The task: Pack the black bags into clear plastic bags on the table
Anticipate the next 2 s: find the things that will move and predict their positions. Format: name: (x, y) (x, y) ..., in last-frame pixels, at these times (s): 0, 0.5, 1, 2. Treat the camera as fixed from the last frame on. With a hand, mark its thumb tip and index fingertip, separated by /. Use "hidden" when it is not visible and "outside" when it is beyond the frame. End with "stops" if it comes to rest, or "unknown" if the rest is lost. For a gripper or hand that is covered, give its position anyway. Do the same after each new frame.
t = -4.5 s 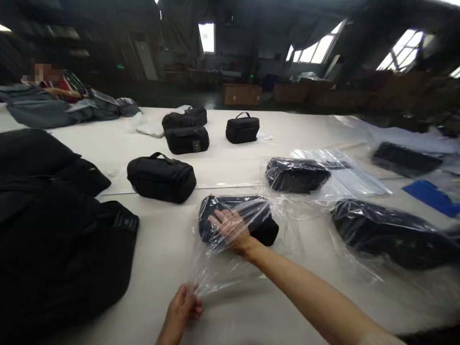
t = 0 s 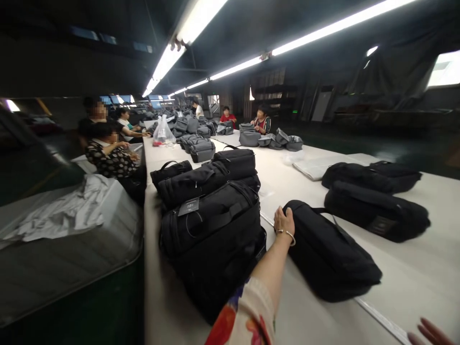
black toiletry bag with white tag: (331, 251) (349, 290) hidden hidden
left hand: (289, 208)/(282, 206) (298, 271)/(288, 259) outside outside

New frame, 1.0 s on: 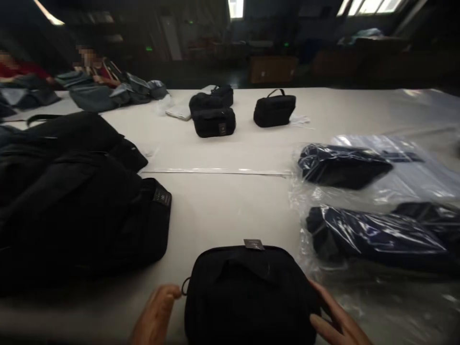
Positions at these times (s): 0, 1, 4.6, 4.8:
black toiletry bag with white tag: (250, 297) (255, 308) hidden hidden
clear plastic bag with printed text: hidden hidden (422, 105) (336, 143)
left hand: (171, 290)/(182, 294) (219, 277)/(238, 260) unknown
right hand: (316, 310)/(305, 279) (276, 245)/(278, 257) (362, 113)/(357, 117) (307, 172)/(314, 178)

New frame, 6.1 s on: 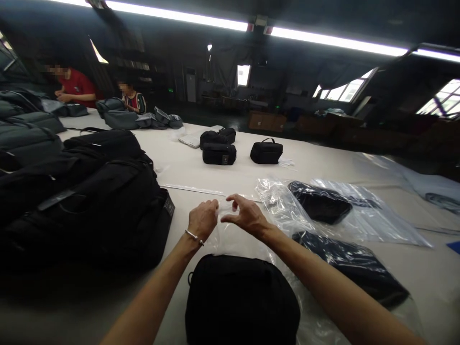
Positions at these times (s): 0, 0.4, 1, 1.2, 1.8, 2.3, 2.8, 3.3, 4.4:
black toiletry bag with white tag: (242, 302) (242, 302) (242, 302) (242, 302) (242, 302) (242, 302) (242, 302) (239, 288) (244, 286)
clear plastic bag with printed text: (244, 228) (239, 224) (245, 202) (239, 217) (235, 243) (235, 225) (237, 225) (242, 220) (243, 219)
left hand: (216, 208)/(219, 207) (188, 221)/(189, 227) (194, 205)/(191, 210) (197, 222)/(196, 234) (187, 267)/(195, 265) (201, 241)/(204, 242) (201, 233)/(205, 242) (218, 240)/(222, 244) (226, 241)/(232, 242)
right hand: (226, 215)/(228, 202) (280, 218)/(280, 220) unknown

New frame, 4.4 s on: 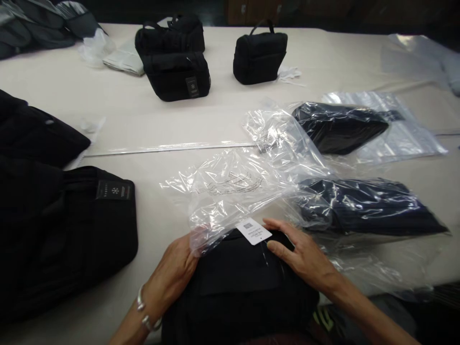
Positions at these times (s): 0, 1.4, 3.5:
black toiletry bag with white tag: (241, 287) (239, 284) (241, 267)
clear plastic bag with printed text: (230, 192) (220, 196) (237, 242)
left hand: (205, 238)/(217, 229) (172, 239)/(183, 234) (189, 288)/(191, 275)
right hand: (270, 241)/(266, 224) (280, 216)/(274, 199) (281, 263)/(275, 256)

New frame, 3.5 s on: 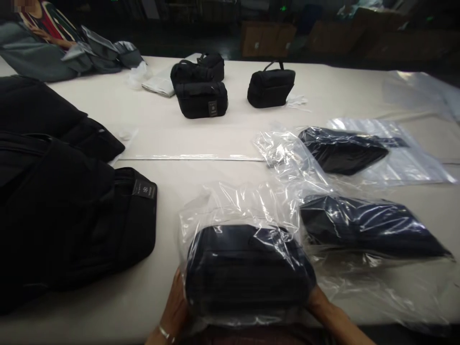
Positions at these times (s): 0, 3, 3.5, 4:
black toiletry bag with white tag: (248, 270) (211, 166) stops
clear plastic bag with printed text: (244, 247) (215, 190) (217, 180) (218, 191)
left hand: (199, 286)/(201, 275) (210, 220)/(218, 213) (182, 198)/(192, 194) (186, 206)/(194, 207)
right hand: (286, 271)/(281, 265) (249, 199)/(245, 193) (218, 197)/(211, 184) (263, 211)/(267, 195)

